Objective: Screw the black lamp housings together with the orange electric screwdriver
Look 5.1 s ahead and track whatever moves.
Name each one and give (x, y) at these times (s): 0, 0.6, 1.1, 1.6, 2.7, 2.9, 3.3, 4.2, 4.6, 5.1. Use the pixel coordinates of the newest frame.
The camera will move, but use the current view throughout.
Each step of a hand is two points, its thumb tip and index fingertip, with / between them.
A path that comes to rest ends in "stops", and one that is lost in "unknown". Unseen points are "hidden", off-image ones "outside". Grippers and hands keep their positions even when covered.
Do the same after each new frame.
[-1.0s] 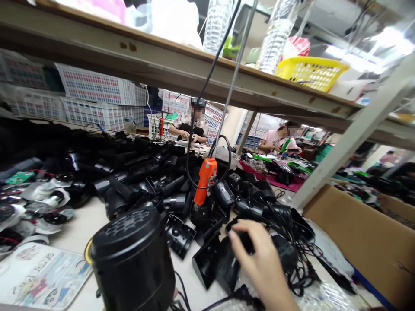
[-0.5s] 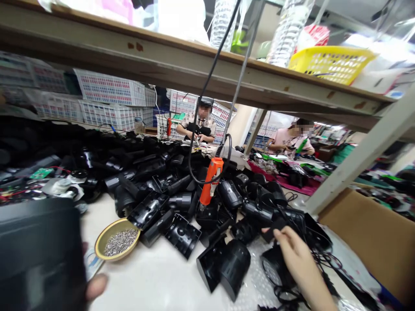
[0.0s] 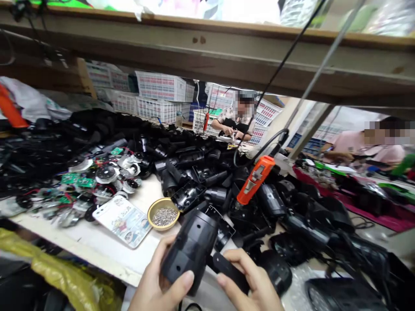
black cylindrical lamp housing: (190, 251) (186, 251) (187, 247) (187, 244) (187, 244) (187, 244) (187, 244) (186, 240) (186, 242) (188, 245)
black U-shaped bracket: (272, 255) (197, 254) (201, 249) (200, 236) (200, 236) (200, 236) (200, 236) hidden hidden hidden
orange electric screwdriver: (255, 181) (255, 181) (255, 181) (257, 180) (263, 209) (265, 219) (251, 224) (245, 201) (249, 198) (262, 202)
left hand: (191, 262)/(181, 239) (184, 271)/(179, 240) (187, 271)/(181, 240) (167, 213)/(171, 209) (185, 247)/(189, 240) (186, 272)/(186, 266) (188, 278)/(184, 274) (187, 254)/(193, 249) (193, 253)/(184, 226) (190, 259)/(183, 230)

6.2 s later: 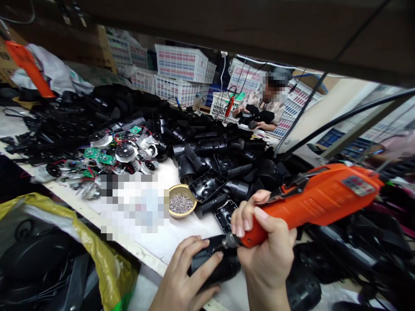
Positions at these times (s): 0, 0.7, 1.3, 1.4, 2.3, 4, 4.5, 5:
black cylindrical lamp housing: (214, 260) (212, 264) (212, 267) (213, 268) (225, 267) (225, 267) (225, 267) (223, 264)
black U-shaped bracket: hidden hidden hidden hidden outside outside outside (244, 302)
orange electric screwdriver: (305, 206) (241, 187) (249, 189) (255, 192) outside hidden hidden hidden
small silver screw: hidden hidden hidden hidden hidden (222, 308) (225, 306) (243, 308)
left hand: (211, 277)/(220, 254) (212, 278)/(218, 254) (213, 281)/(218, 255) (212, 281)/(218, 255) (187, 202)/(187, 203) (223, 282)/outside (225, 285)/(222, 310) (208, 285)/(224, 260)
right hand: (257, 206)/(257, 200) (206, 210)/(206, 206) (210, 209)/(212, 207) (213, 211)/(214, 208) (334, 265)/(333, 248) unknown

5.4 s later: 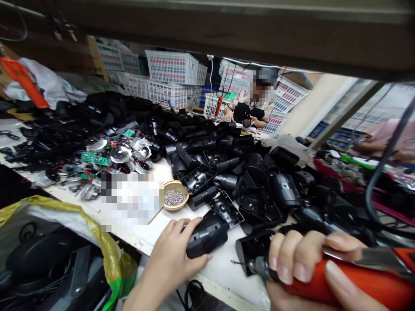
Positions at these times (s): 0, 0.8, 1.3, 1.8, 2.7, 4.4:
orange electric screwdriver: (357, 279) (313, 235) (292, 209) (297, 213) (302, 229) (291, 207)
left hand: (202, 252)/(202, 218) (205, 253)/(200, 227) (207, 259)/(204, 233) (208, 244)/(213, 243) (208, 249)/(212, 249) (206, 256)/(214, 223)
right hand: (329, 256)/(330, 241) (249, 223)/(254, 215) (232, 206)/(239, 202) (251, 208)/(256, 203) (258, 219)/(259, 213) (226, 204)/(234, 202)

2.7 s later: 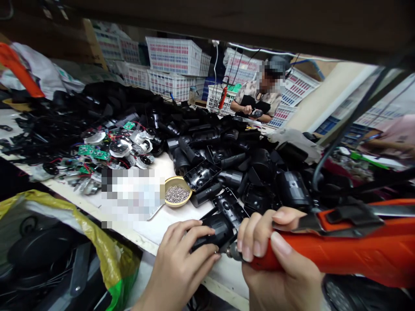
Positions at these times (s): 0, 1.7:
black cylindrical lamp housing: (210, 234) (208, 243)
orange electric screwdriver: (340, 246) (318, 216)
left hand: (213, 250)/(217, 250) (210, 256)/(219, 223)
right hand: (277, 228)/(279, 222) (237, 207)/(246, 205)

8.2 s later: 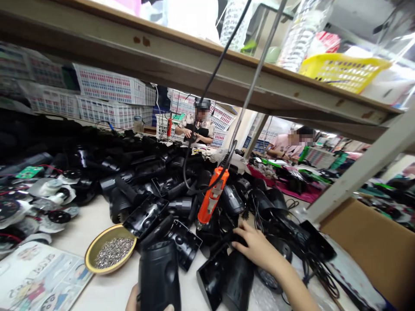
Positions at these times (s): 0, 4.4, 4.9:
black U-shaped bracket: hidden (268, 212) (318, 208)
right hand: (235, 238)/(231, 233) (267, 213)/(268, 214) (312, 209)/(319, 209)

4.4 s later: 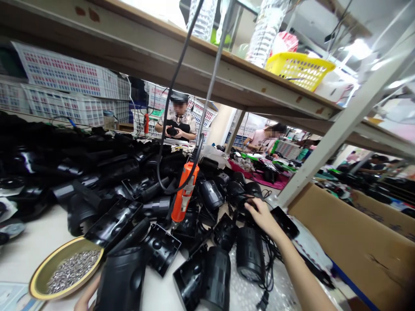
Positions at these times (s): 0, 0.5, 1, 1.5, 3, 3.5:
orange electric screwdriver: (185, 192) (185, 192) (185, 192) (185, 192) (212, 221) hidden
black cylindrical lamp housing: hidden (124, 294) outside (123, 304) (119, 304) (119, 304)
black U-shaped bracket: (245, 202) (284, 194) (227, 233) (135, 296) (135, 301) (135, 301)
right hand: (244, 203)/(245, 204) (279, 196)/(284, 195) unknown

